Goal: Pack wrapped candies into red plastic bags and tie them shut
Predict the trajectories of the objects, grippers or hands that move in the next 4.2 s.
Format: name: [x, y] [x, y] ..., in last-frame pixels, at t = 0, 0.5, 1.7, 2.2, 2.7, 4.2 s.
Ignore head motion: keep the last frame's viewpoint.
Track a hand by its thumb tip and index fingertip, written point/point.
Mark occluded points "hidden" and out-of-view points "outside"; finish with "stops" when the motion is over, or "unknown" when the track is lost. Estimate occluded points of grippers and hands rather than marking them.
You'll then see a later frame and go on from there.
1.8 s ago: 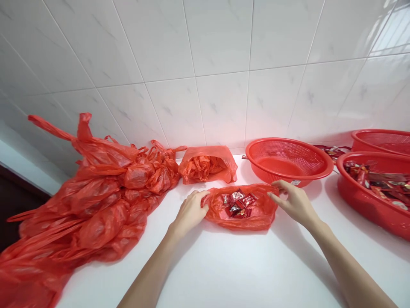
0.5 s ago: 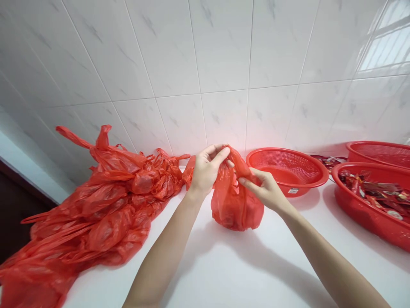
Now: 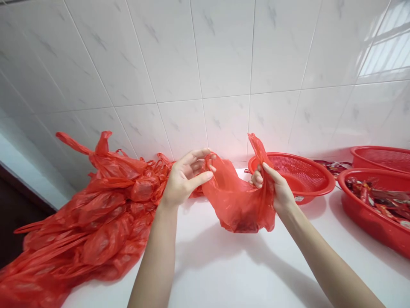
red plastic bag of candies: [242, 204] [238, 201] [246, 203] [230, 220] [229, 224] [229, 207]
left hand: [214, 173]/[211, 154] [210, 212]/[221, 176] [229, 193]/[234, 190] [229, 175]/[231, 181] [232, 184]/[228, 200] [226, 182]/[222, 179]
right hand: [260, 162]/[263, 179] [254, 164]/[258, 176] [256, 164]/[254, 172] [235, 190]/[240, 200] [243, 196]/[238, 196] [250, 206]/[249, 215]

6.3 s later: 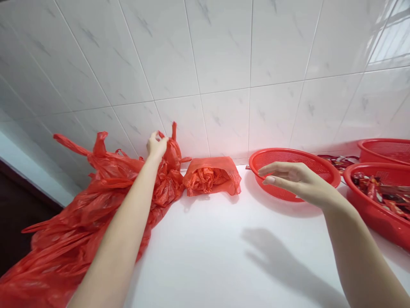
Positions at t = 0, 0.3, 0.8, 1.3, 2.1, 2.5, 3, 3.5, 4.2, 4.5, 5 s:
red plastic bag of candies: [171, 154] [169, 166] stops
red plastic bag: hidden hidden [203, 179] [216, 181] [227, 203] [237, 189] [236, 208] [230, 197] [227, 196] [227, 208] [228, 206]
left hand: [175, 138]/[173, 138] [206, 165]/[209, 165] [219, 184]/[220, 182] [210, 170]/[205, 180] [216, 204]/[216, 196] [198, 192]/[206, 181] [224, 200]/[232, 184] [214, 189]/[221, 194] [208, 186]/[219, 184] [204, 187]/[213, 185] [222, 191]/[231, 187]
right hand: [265, 179]/[258, 176] [260, 182]/[254, 180] [233, 216]/[222, 203] [229, 207]/[230, 178] [232, 195]/[231, 173] [265, 160]/[266, 159] [255, 168]/[251, 172] [249, 193]/[243, 197] [241, 200]/[236, 208] unknown

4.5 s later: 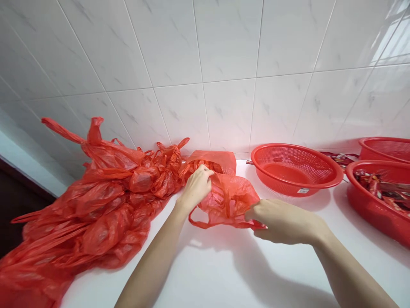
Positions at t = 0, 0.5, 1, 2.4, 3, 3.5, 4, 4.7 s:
red plastic bag: [229, 201] [231, 199] [239, 194] [243, 195] [239, 197] [242, 201] [243, 203] [246, 204]
left hand: [206, 179]/[215, 178] [225, 184]/[234, 180] [232, 198]/[230, 205] [231, 206]/[235, 214] [214, 213]/[219, 220] [234, 204]/[234, 210] [239, 212]/[244, 217] [233, 217]/[222, 217]

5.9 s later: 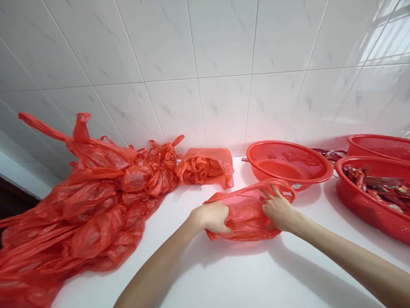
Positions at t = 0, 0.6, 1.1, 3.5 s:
red plastic bag: [247, 213] [248, 220] [248, 221] [254, 223]
left hand: [226, 233]/[218, 227] [233, 223]/[233, 236] [227, 236]/[227, 228] [214, 205]/[214, 212]
right hand: [265, 230]/[262, 214] [263, 221]/[262, 223] [261, 239]/[248, 206] unknown

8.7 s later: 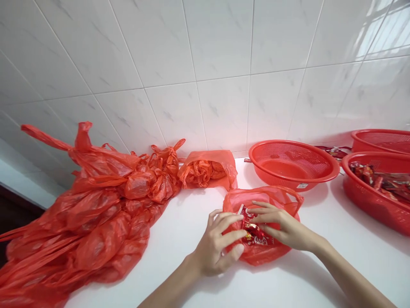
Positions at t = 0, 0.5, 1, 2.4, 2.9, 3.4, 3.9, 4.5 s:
red plastic bag: [261, 224] [260, 223] [256, 222] [243, 205] [240, 194] [236, 197] [243, 198] [241, 204]
handful of wrapped candies: [252, 227] [255, 224] [255, 216] hidden hidden hidden hidden hidden
left hand: [239, 245]/[249, 238] [235, 255]/[242, 239] [208, 203]/[215, 202] [214, 127]/[226, 138] [199, 182]/[206, 173] [215, 156]/[214, 156] [229, 163]/[229, 167] [231, 171]/[229, 162]
right hand: [260, 226]/[248, 225] [288, 205]/[283, 191] [298, 193]/[299, 194] [258, 165]/[255, 178] [258, 153]/[258, 166] [264, 149]/[253, 167] [246, 157]/[245, 173] [238, 188]/[242, 189]

